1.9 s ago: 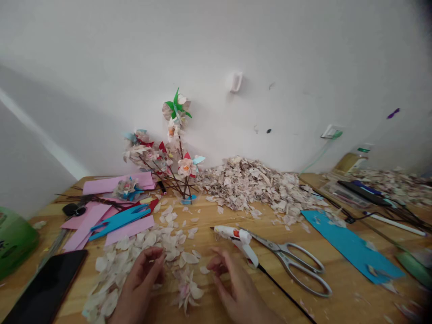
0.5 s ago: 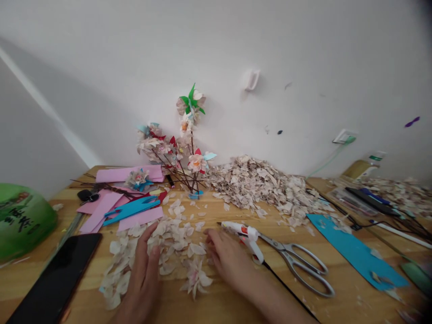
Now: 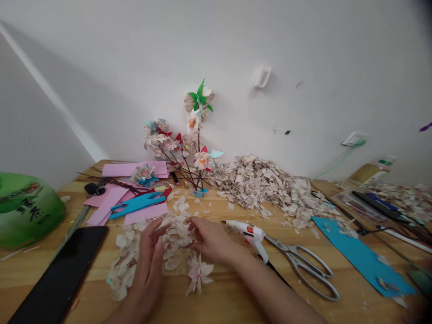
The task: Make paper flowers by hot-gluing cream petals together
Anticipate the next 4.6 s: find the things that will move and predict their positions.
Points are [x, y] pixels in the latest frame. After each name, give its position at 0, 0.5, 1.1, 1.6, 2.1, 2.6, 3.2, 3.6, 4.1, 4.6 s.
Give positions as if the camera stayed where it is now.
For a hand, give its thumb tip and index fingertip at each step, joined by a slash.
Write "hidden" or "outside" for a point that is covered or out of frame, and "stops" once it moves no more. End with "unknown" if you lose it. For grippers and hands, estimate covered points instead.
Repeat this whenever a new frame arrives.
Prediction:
cream petal: hidden hidden hidden [192, 236] [193, 257] [193, 254] [194, 249] [189, 249] [195, 261] [203, 276]
left hand: [159, 239]/[162, 221] [181, 253]/[180, 230] [172, 244]/[171, 224] [180, 244]/[177, 226] [185, 254]/[182, 227] [194, 255]/[179, 233] [191, 253]/[178, 233] [188, 247]/[174, 233] [192, 279]/[203, 274] [196, 284]/[200, 254]
right hand: [194, 246]/[186, 224] [201, 233]/[191, 216] [200, 230]/[189, 215] [199, 245]/[196, 228] [196, 268]/[189, 242] [199, 257]/[199, 237] [202, 248]/[210, 236] [213, 252]/[218, 237] [258, 263]/[258, 258] [212, 273]/[216, 255]

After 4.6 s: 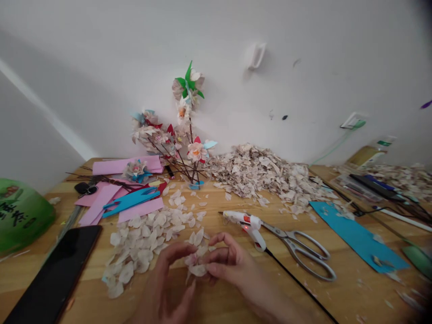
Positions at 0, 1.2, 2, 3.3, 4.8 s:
white hot glue gun: [245, 220] [244, 221] hidden [233, 251] [243, 218]
cream petal: [198, 270] [186, 240] [186, 240] [189, 242] [183, 238]
left hand: [192, 278]/[194, 249] [185, 242]/[170, 231] [186, 244]/[164, 239] [187, 246]/[165, 241] [182, 240]/[165, 234]
right hand: [206, 267]/[212, 247] [244, 238]/[242, 224] unknown

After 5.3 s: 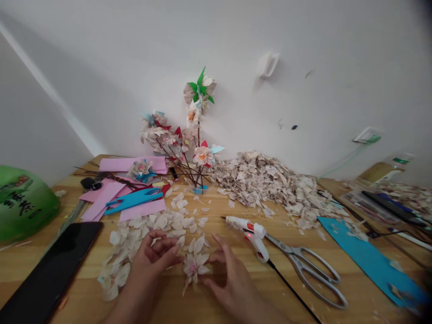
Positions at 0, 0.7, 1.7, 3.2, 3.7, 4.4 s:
cream paper flower with pink center: [194, 265] [222, 269] [215, 268] [204, 262] [202, 267] [200, 266]
cream petal: [181, 242] [182, 245] [202, 282] hidden hidden hidden
left hand: [181, 245]/[164, 237] [182, 245]/[167, 238] [201, 280]/[187, 264] [199, 270]/[179, 236] [199, 266]/[184, 241] [198, 267]/[185, 243]
right hand: [207, 279]/[209, 236] [219, 269]/[239, 230] [213, 272]/[231, 234] [210, 282]/[213, 249] [204, 293]/[207, 254] [202, 294]/[207, 253]

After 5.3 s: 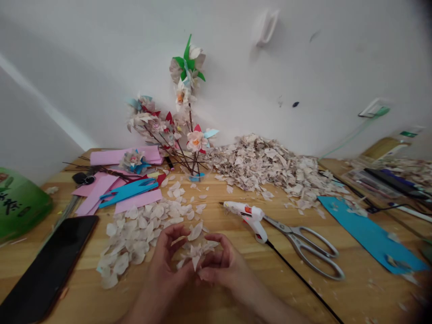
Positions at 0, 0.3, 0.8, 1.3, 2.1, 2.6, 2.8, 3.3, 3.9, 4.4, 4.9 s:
cream paper flower with pink center: [197, 253] [199, 256] [200, 269] [210, 254] [201, 266] [197, 269] stops
left hand: [197, 255]/[183, 232] [194, 257]/[181, 233] [195, 269]/[180, 241] [172, 240]/[165, 225] [159, 228]/[159, 239] [148, 218]/[147, 212] [164, 232]/[167, 216] [178, 248]/[192, 227] [172, 232]/[180, 208] [167, 225]/[161, 212] [158, 237]/[169, 209]
right hand: [199, 278]/[206, 241] [200, 277]/[209, 237] [202, 277]/[215, 231] [217, 256]/[227, 218] [211, 266]/[206, 224] [225, 260]/[212, 223] [222, 244]/[216, 220] [211, 242]/[201, 223] [219, 238]/[206, 219] [221, 237]/[214, 218] [214, 234]/[199, 215]

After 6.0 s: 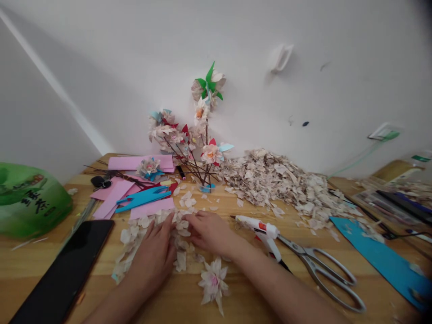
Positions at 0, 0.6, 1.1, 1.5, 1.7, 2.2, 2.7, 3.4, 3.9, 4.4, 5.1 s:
white hot glue gun: [260, 226] [260, 226] [260, 226] [260, 226] [260, 226] [260, 226] [260, 226] [260, 226] [259, 227] [271, 254] [263, 275]
cream petal: hidden [190, 242] [203, 274] [208, 277] [209, 281] [209, 280] [209, 279] [202, 256] stops
left hand: [168, 242]/[176, 213] [185, 241]/[181, 221] [202, 265]/[199, 241] [211, 265]/[202, 245] [210, 263]/[202, 245] [211, 267]/[207, 249] [207, 263]/[207, 239] [199, 250]/[193, 230] [200, 250]/[192, 233] [197, 248]/[188, 235] [199, 249]/[187, 235]
right hand: [193, 237]/[183, 224] [199, 249]/[194, 224] [213, 280]/[202, 240] [215, 283]/[208, 244] [211, 290]/[209, 246] [215, 291]/[213, 242] [215, 291]/[213, 242] [284, 308]/[274, 289] [253, 238]/[253, 229] [256, 266]/[252, 259] [245, 289]/[258, 288]

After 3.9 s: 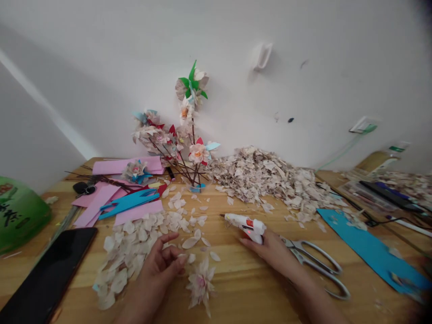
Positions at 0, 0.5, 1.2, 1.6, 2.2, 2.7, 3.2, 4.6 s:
white hot glue gun: [247, 224] [255, 250] [246, 272] [247, 272] [248, 275] [249, 275] [250, 276] [252, 231]
right hand: [242, 236]/[243, 227] [241, 264]/[239, 257] [230, 289]/[244, 287] [231, 286]/[247, 287] [233, 291]/[247, 291] [231, 290]/[248, 290] [230, 290]/[249, 292] [244, 239]/[244, 229]

